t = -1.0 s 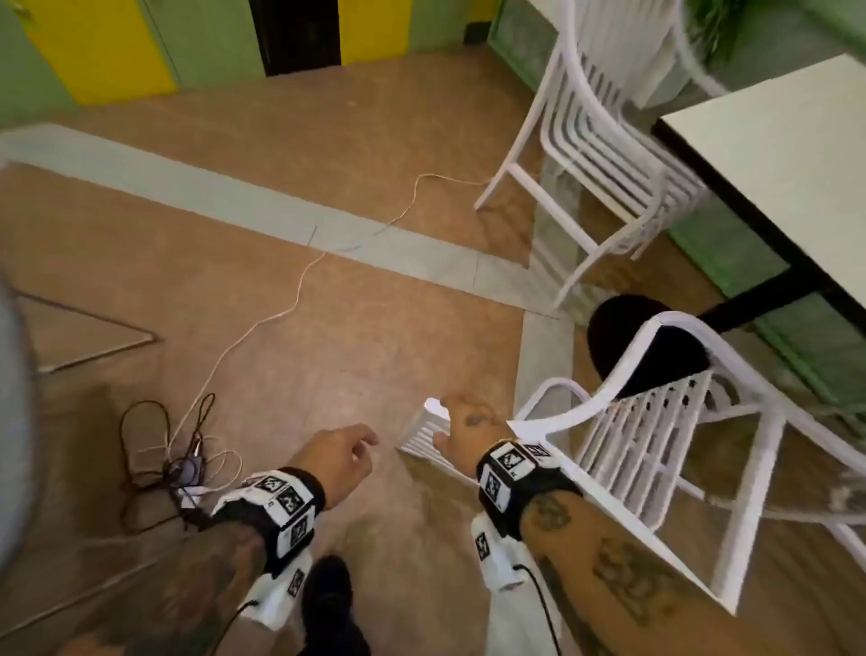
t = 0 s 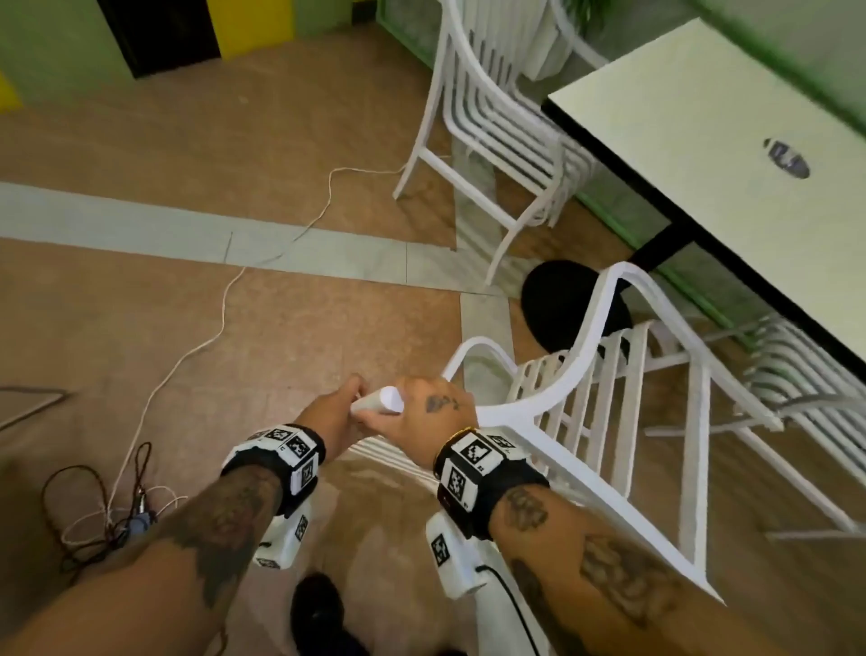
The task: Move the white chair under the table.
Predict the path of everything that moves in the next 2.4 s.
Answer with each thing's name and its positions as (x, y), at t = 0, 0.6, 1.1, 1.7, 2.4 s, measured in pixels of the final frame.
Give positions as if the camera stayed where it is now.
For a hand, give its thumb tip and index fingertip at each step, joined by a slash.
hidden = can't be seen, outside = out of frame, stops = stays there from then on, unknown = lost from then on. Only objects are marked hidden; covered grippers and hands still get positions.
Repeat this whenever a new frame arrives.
white slatted armchair: (562, 413) (693, 583) outside (740, 599) (651, 465)
left hand: (384, 428)/(369, 405) (635, 587)/(620, 513) outside (613, 608)/(628, 576) (468, 425)/(473, 435)
right hand: (363, 404)/(394, 404) (792, 646)/(768, 585) outside outside outside/(705, 636)

